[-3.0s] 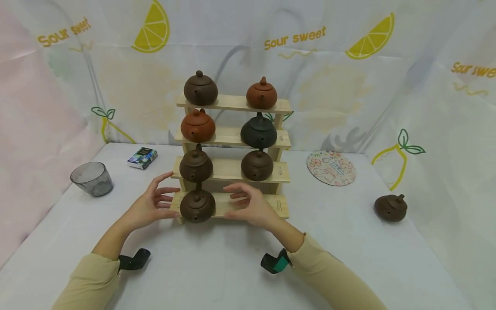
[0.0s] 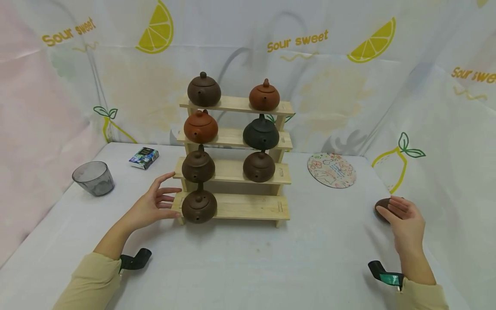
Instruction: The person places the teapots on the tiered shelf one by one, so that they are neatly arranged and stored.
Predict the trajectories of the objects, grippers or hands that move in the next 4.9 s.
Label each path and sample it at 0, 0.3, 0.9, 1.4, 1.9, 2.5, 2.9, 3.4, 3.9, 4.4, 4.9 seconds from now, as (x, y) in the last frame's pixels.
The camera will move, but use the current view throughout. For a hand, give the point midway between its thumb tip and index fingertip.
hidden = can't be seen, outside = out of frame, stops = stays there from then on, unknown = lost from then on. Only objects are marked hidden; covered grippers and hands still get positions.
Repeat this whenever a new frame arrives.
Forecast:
brown clay teapot: (391, 210) (391, 210) (390, 210) (377, 210) (355, 205) (329, 201) (313, 203) (290, 210) (269, 209) (261, 206) (260, 207)
right hand: (382, 201) (391, 204) (387, 202) (374, 202) (351, 199) (325, 198) (309, 203) (285, 211) (261, 210) (251, 207) (254, 209)

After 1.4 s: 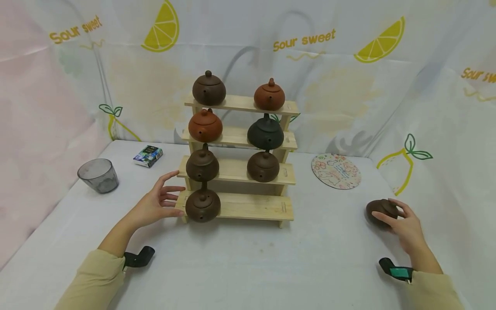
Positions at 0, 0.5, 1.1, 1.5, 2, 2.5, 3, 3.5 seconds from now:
brown clay teapot: (383, 213) (360, 207) (335, 203) (318, 205) (295, 211) (273, 210) (266, 207) (265, 208)
right hand: (379, 204) (356, 201) (329, 199) (313, 204) (288, 212) (265, 210) (255, 207) (258, 209)

